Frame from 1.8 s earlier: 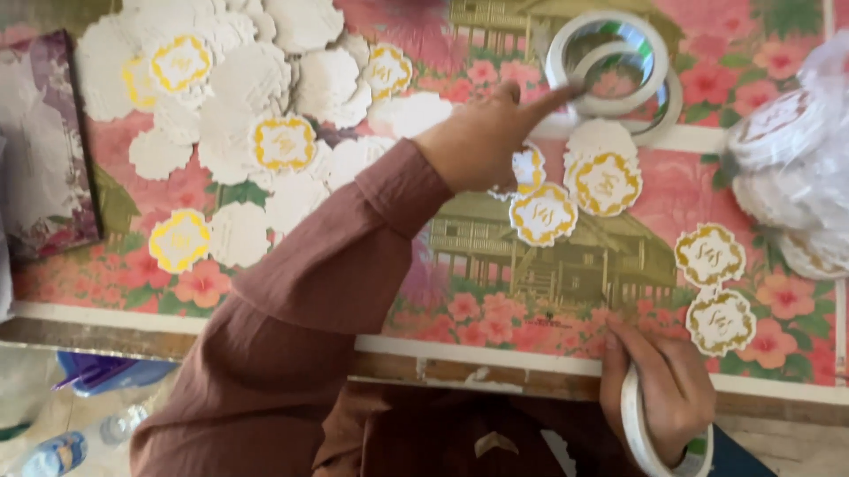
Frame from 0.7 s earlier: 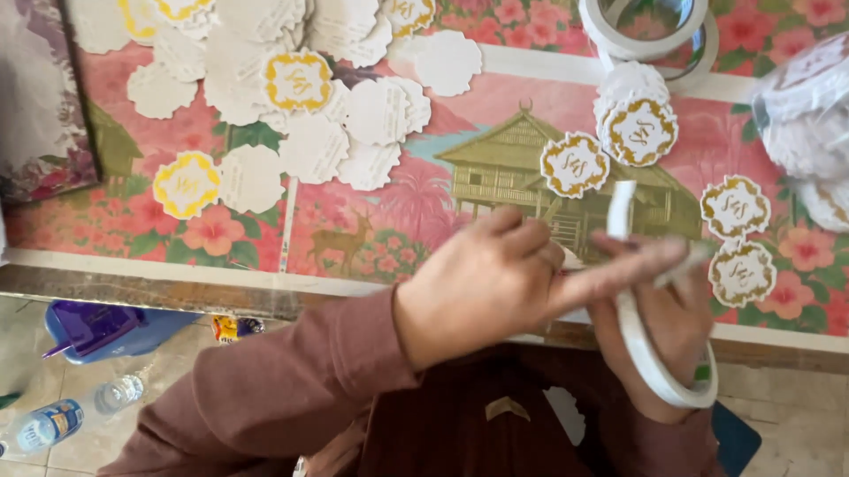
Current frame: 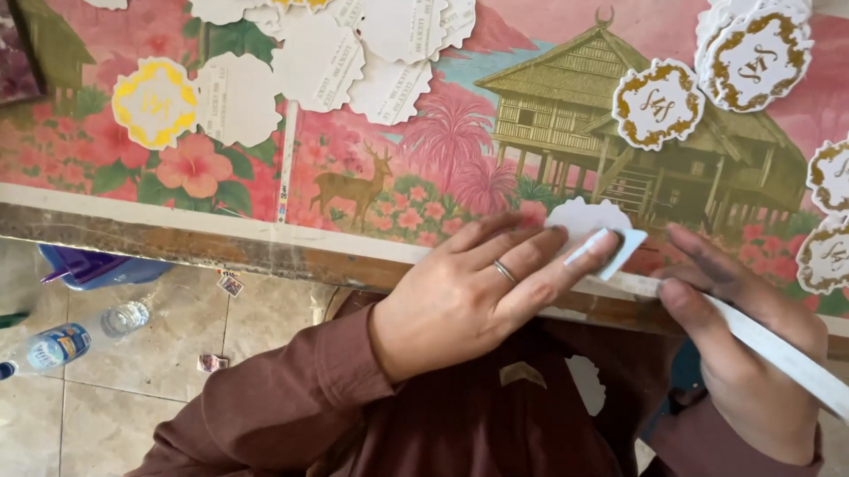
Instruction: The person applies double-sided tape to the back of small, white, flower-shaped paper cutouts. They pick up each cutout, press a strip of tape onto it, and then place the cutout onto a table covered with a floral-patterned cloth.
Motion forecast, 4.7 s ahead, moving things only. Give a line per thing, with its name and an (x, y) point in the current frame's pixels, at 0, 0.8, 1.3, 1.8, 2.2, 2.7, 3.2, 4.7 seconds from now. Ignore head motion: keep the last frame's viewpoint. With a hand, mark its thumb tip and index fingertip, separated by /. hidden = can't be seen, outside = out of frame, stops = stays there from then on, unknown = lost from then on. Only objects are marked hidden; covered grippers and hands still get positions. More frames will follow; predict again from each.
white double-sided tape roll: (783, 355) (734, 374) (745, 403) (721, 375) (708, 376) (778, 400) (725, 368) (694, 332)
white and gold paper cutout: (588, 228) (592, 231) (604, 243) (586, 248) (444, 119) (374, 81) stops
white and gold paper cutout: hidden hidden hidden (603, 219) (603, 219) (572, 230) (574, 235) (246, 9)
white and gold paper cutout: (658, 103) (658, 103) (658, 103) (658, 103) (658, 103) (658, 103) (658, 103) (637, 170)
left hand: (542, 266)/(599, 242) (609, 328)/(606, 251) (579, 260)/(635, 173) (588, 243)/(613, 158) (422, 83)/outside (544, 294)/(587, 252) (546, 300)/(594, 282) (644, 194)/(697, 53)
right hand: (667, 281)/(683, 230) (642, 269)/(667, 251) (671, 292)/(686, 282) (619, 263)/(623, 252) (609, 263)/(616, 251) (679, 309)/(687, 261) (615, 274)/(607, 243) (620, 227)/(638, 203)

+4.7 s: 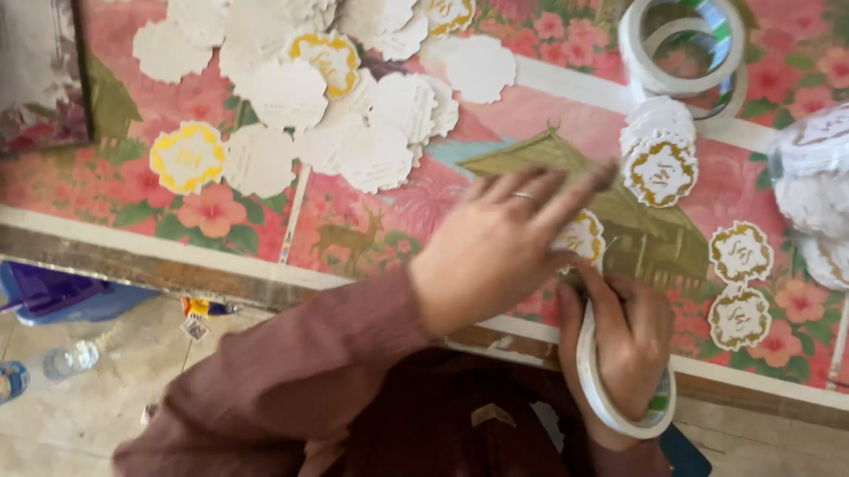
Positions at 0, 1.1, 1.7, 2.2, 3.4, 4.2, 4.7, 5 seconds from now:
white double-sided tape roll: (626, 374) (705, 345) (660, 326) (736, 386) (655, 400) (686, 377) (687, 377) (699, 354)
white and gold paper cutout: (578, 238) (578, 246) (575, 210) (512, 282) (520, 282) (426, 205) (360, 151) (360, 151)
white and gold paper cutout: hidden hidden hidden (578, 214) (578, 214) (578, 214) (606, 225) (588, 246)
white and gold paper cutout: hidden (607, 281) (612, 261) stops
left hand: (583, 258)/(609, 160) (567, 238)/(591, 156) (533, 200)/(580, 103) (495, 304)/(544, 289) (533, 377)/(519, 302) (336, 113)/(409, 48) (567, 221)/(631, 168) (542, 246)/(633, 173)
right hand: (567, 284)/(580, 265) (626, 262)/(664, 279) (592, 245)/(599, 223) (652, 315)/(668, 275) (586, 313)/(602, 294) (614, 288)/(634, 268) (638, 279)/(647, 270) (612, 267)/(636, 228)

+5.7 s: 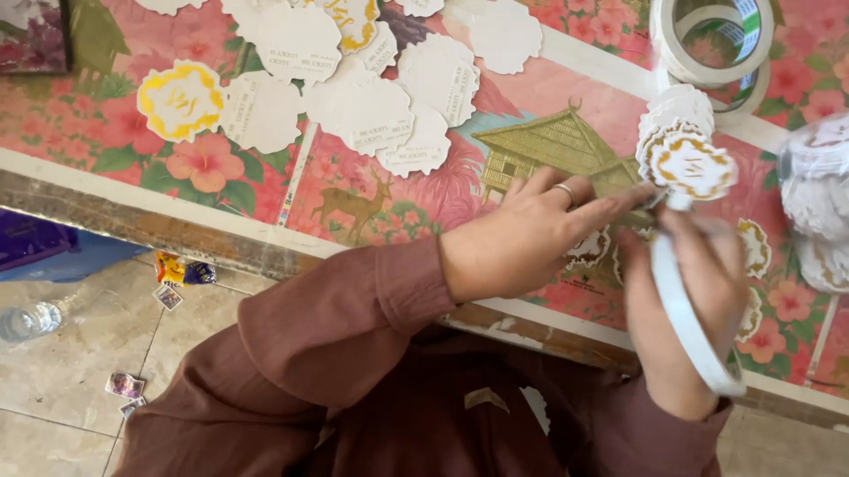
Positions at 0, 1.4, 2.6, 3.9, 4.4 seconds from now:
white double-sided tape roll: (695, 322) (718, 359) (694, 350) (676, 438) (660, 435)
white and gold paper cutout: (588, 245) (577, 232) (569, 265) (541, 199) (541, 199)
white and gold paper cutout: (627, 249) (627, 249) (619, 257) (545, 295) (549, 292)
white and gold paper cutout: (694, 167) (608, 107) (598, 123) stops
left hand: (545, 226)/(650, 186) (605, 139)/(697, 84) (546, 252)/(619, 175) (521, 338)/(566, 320) (519, 331)/(573, 314)
right hand: (625, 232)/(660, 212) (711, 277)/(721, 257) (647, 252)/(665, 244) (606, 355)/(611, 322) (575, 346)/(596, 322)

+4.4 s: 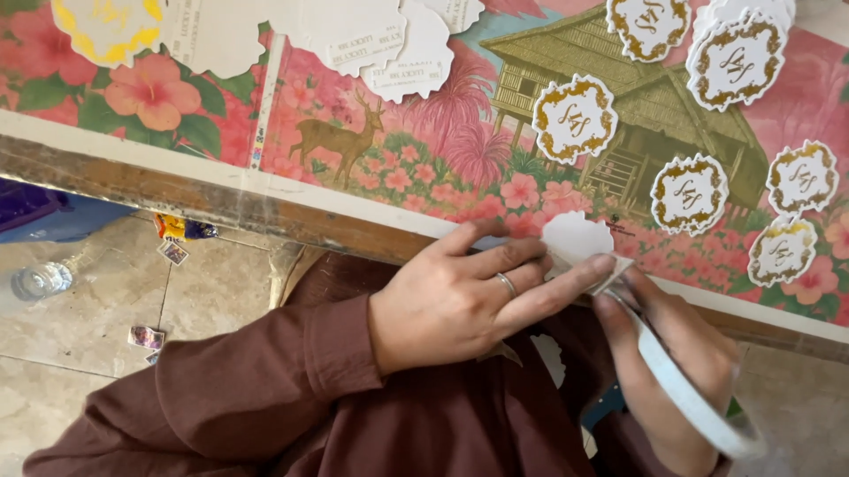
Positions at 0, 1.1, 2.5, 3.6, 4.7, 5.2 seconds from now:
white double-sided tape roll: (696, 395) (736, 397) (716, 326) (694, 334) (736, 365) (701, 356)
white and gold paper cutout: (574, 119) (574, 119) hidden hidden (547, 242) (527, 228)
left hand: (538, 285)/(605, 264) (502, 106)/(496, 60) (553, 122)/(664, 53) (585, 192)/(709, 174) (548, 234)/(643, 286) (498, 265)/(556, 234)
right hand: (601, 299)/(626, 271) (718, 331)/(728, 324) (643, 236)/(656, 206) (619, 234)/(643, 237) (670, 274)/(686, 247) (599, 278)/(606, 244)

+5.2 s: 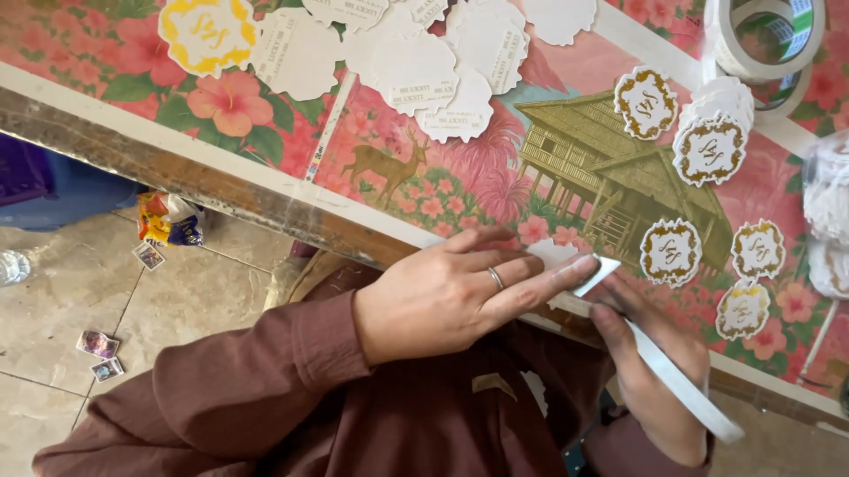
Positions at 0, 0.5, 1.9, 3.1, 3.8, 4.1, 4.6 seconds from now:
white double-sided tape roll: (686, 387) (707, 393) (785, 369) (768, 392) (702, 432) (682, 413) (691, 394)
white and gold paper cutout: (553, 258) (559, 264) (440, 76) stops
white and gold paper cutout: (756, 249) (756, 249) (665, 272) (541, 325) (568, 320) (586, 251) (610, 236)
left hand: (525, 288)/(584, 264) (531, 309)/(591, 289) (657, 296)/(728, 186) (640, 269)/(769, 235) (564, 293)/(643, 277) (546, 247)/(662, 198) (537, 241)/(657, 167)
right hand: (599, 312)/(605, 282) (626, 301)/(634, 285) (709, 275)/(722, 277) (709, 320)/(722, 292) (651, 349)/(657, 333) (629, 329)/(630, 313) (654, 304)/(667, 288)

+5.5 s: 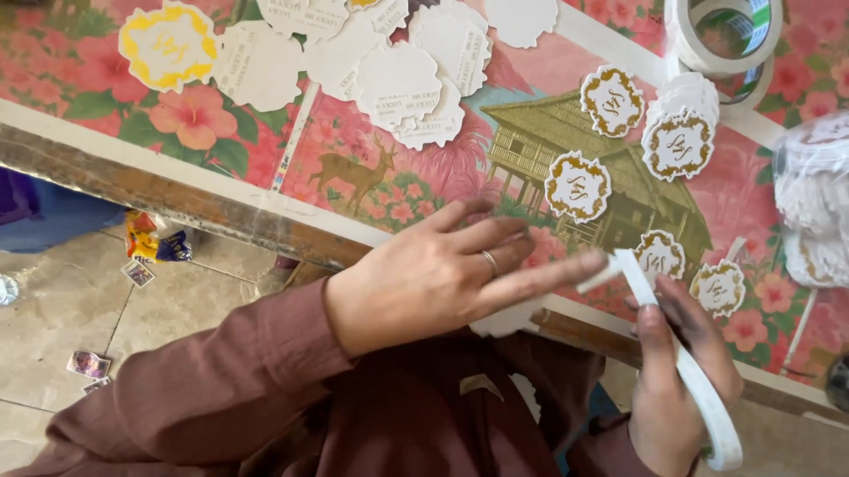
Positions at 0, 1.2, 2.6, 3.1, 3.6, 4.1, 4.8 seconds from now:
white double-sided tape roll: (707, 404) (666, 427) (650, 364) (744, 413) (662, 377) (671, 403) (690, 417)
white and gold paper cutout: (507, 318) hidden (551, 305) (539, 278) (533, 260) (536, 267) hidden
left hand: (517, 253)/(592, 257) (495, 373)/(530, 366) (526, 272)/(590, 260) (518, 262)/(569, 221) (503, 312)/(542, 291) (529, 332)/(541, 286) (334, 58)/outside
right hand: (650, 306)/(664, 283) (598, 354)/(613, 327) (572, 286)/(580, 276) (698, 350)/(727, 306) (577, 313)/(570, 271) (595, 316)/(614, 300) (678, 347)/(693, 339)

